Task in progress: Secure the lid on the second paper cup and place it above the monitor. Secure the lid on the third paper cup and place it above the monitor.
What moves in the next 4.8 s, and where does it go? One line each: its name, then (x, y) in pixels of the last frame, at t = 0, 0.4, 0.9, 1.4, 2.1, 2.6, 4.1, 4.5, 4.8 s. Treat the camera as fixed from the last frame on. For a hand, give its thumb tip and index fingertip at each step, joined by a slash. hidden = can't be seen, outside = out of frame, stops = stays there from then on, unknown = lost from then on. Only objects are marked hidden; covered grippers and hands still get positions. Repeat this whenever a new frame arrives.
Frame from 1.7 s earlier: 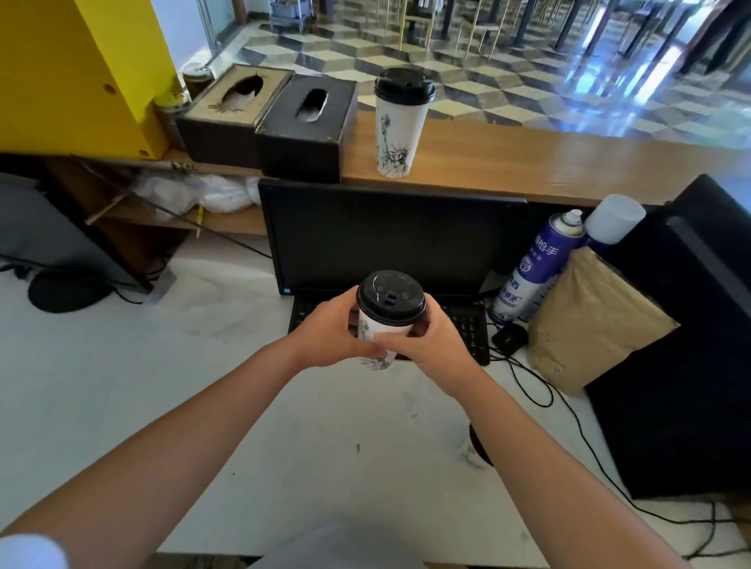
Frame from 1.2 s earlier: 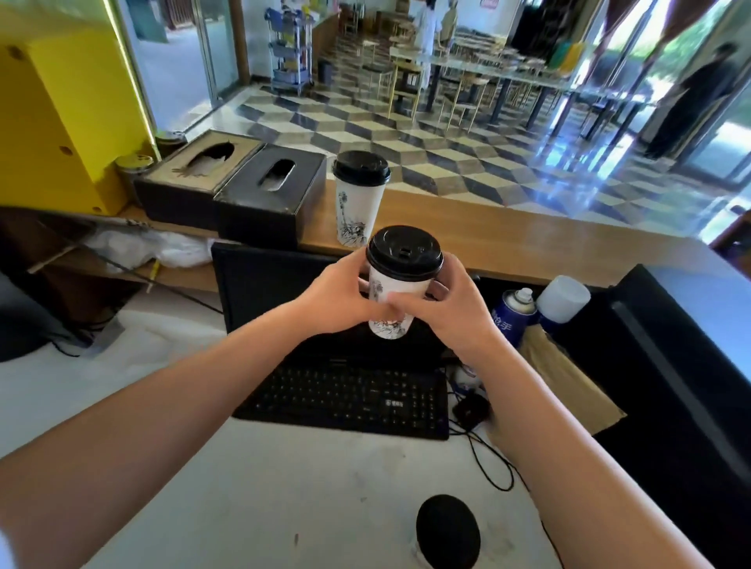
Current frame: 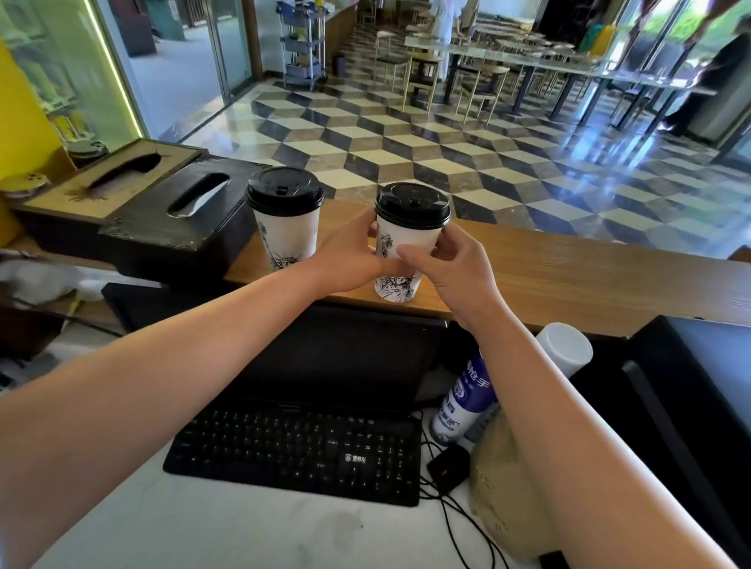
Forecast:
left hand: (415, 268)/(401, 218) (409, 272)/(399, 215) (406, 277)/(398, 220) (407, 278)/(397, 221) (388, 324)/(361, 274) outside/(367, 516) outside outside outside
right hand: (401, 254)/(414, 229) (395, 261)/(409, 234) (394, 271)/(408, 243) (393, 269)/(408, 243) (408, 307)/(447, 279) outside/(412, 529) outside outside outside

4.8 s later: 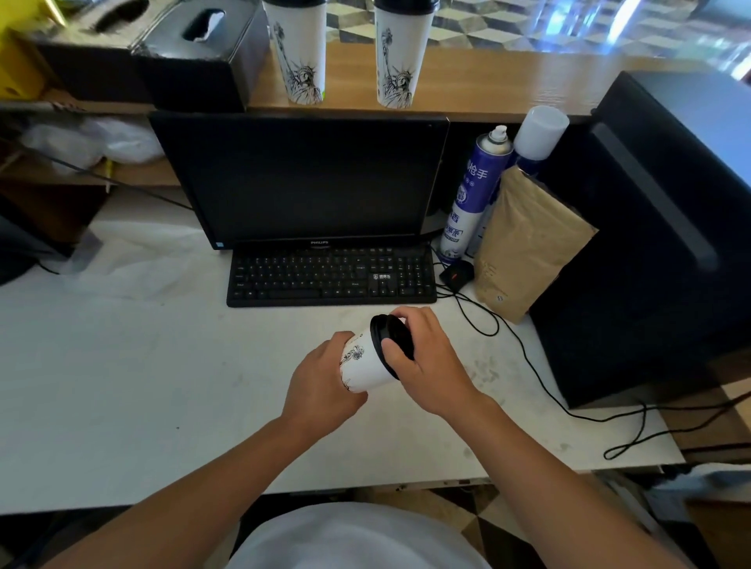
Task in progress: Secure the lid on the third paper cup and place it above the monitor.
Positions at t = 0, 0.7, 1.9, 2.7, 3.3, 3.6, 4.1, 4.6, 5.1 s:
white paper cup with black lid: (374, 354) (366, 336) (361, 368) (361, 369) (359, 374) (352, 375) (350, 373) (345, 372) (338, 379)
left hand: (370, 394)/(359, 343) (378, 379)/(354, 327) (336, 346)/(361, 342) (330, 345)/(347, 347) (325, 350)/(336, 358) (320, 350)/(332, 362) (318, 348)/(328, 364) (313, 347)/(328, 353) (312, 360)/(326, 349)
right hand: (387, 341)/(390, 317) (379, 321)/(395, 284) (387, 360)/(374, 358) (390, 357)/(377, 357) (385, 369)/(372, 370) (382, 362)/(367, 368) (379, 359)/(368, 356) (378, 361)/(372, 355) (366, 367)/(358, 380)

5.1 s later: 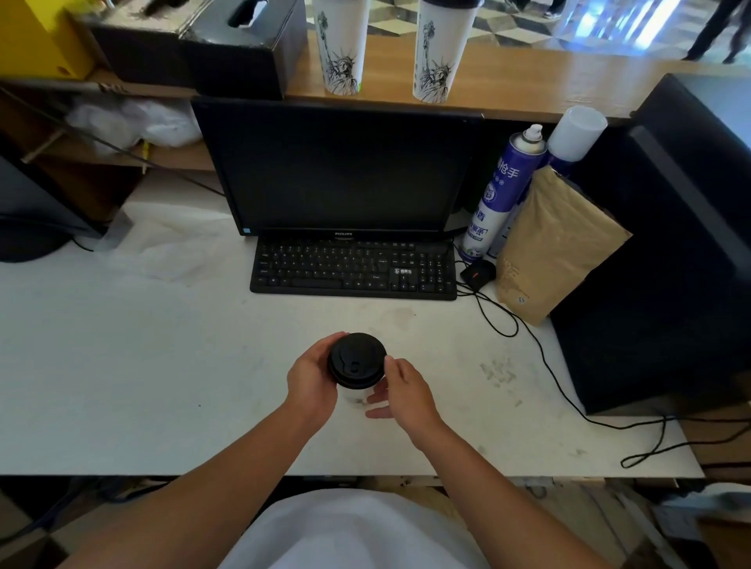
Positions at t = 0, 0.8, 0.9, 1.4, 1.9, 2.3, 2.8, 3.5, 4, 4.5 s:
white paper cup with black lid: (357, 368) (364, 374) (365, 374) (343, 369) (327, 380) (333, 358) (398, 306) (401, 318) (356, 301) (339, 354)
left hand: (334, 348)/(348, 338) (330, 358)/(351, 363) (330, 357)/(348, 357) (310, 340)/(333, 349) (284, 348)/(293, 360) (260, 398)/(246, 360) (261, 400)/(247, 361) (261, 399)/(247, 360) (260, 398)/(243, 359) (272, 386)/(253, 355)
right hand: (386, 358)/(377, 371) (392, 365)/(380, 374) (393, 365)/(382, 373) (353, 377)/(361, 358) (308, 396)/(341, 350) (320, 386)/(343, 332) (401, 329)/(373, 283) (391, 340)/(376, 306) (361, 343)/(361, 281) (330, 393)/(343, 332)

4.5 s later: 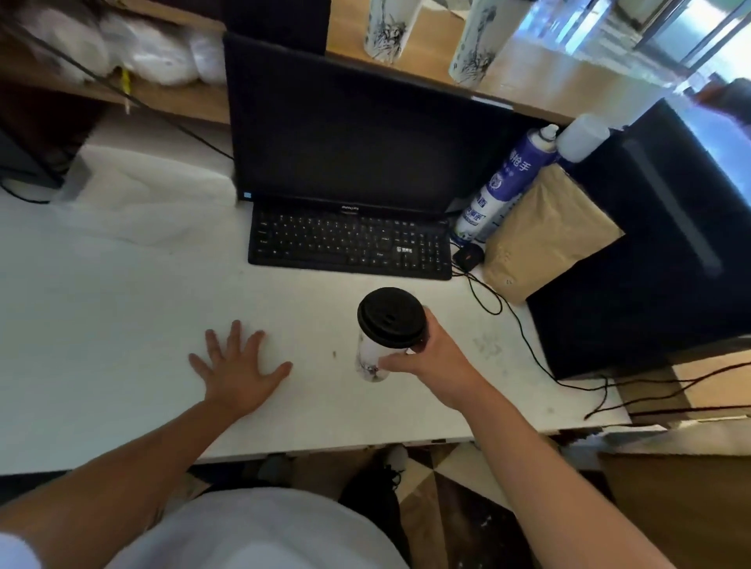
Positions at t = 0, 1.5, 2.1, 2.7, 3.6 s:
white paper cup with black lid: (386, 332) (505, 213) (579, 61) (572, 49) (569, 47)
left hand: (288, 363)/(259, 331) (503, 245)/(502, 198) (561, 111)/(552, 48) (553, 93)/(548, 46) (553, 89)/(544, 38)
right hand: (379, 369)/(389, 310) (514, 234)/(513, 198) (587, 82)/(602, 53) (576, 68)/(581, 45) (573, 69)/(576, 50)

